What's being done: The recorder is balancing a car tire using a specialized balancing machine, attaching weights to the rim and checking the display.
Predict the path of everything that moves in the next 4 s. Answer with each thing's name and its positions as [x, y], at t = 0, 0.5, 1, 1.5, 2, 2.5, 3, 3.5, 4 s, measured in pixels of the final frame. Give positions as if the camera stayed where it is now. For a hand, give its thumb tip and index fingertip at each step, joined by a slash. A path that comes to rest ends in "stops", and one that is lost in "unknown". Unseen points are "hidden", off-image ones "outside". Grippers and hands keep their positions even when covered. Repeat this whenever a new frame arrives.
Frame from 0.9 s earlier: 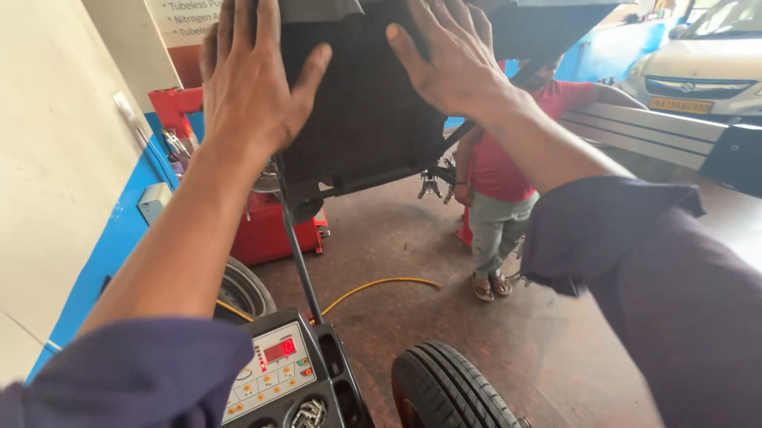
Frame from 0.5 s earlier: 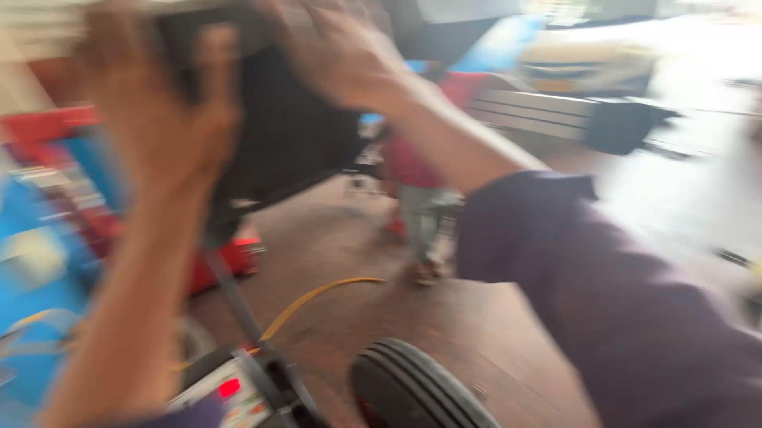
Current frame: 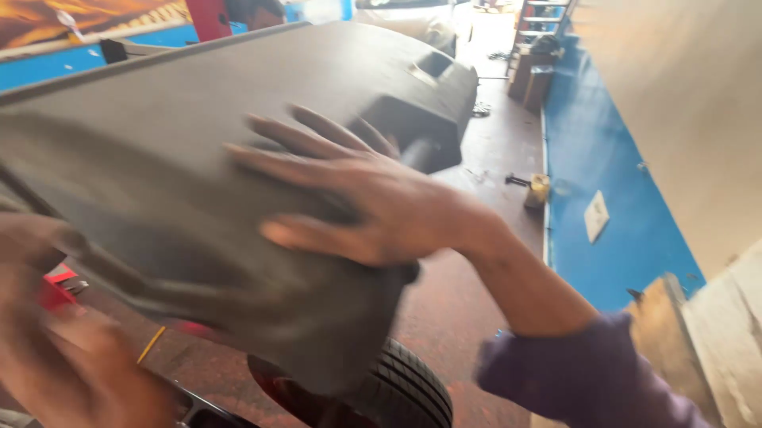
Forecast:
dark grey plastic wheel balancer hood: [262, 172] [310, 257] [334, 319] [335, 355] [346, 348] stops
left hand: [78, 307]/[65, 248] [233, 358]/[155, 257] outside/[269, 325] outside/[342, 399] outside outside outside outside outside
right hand: [275, 250]/[237, 156] outside/[401, 300] outside/[376, 341] outside/[399, 385] outside/[417, 412] outside/[415, 411] outside/[337, 389] outside/[328, 386] outside/[328, 385]

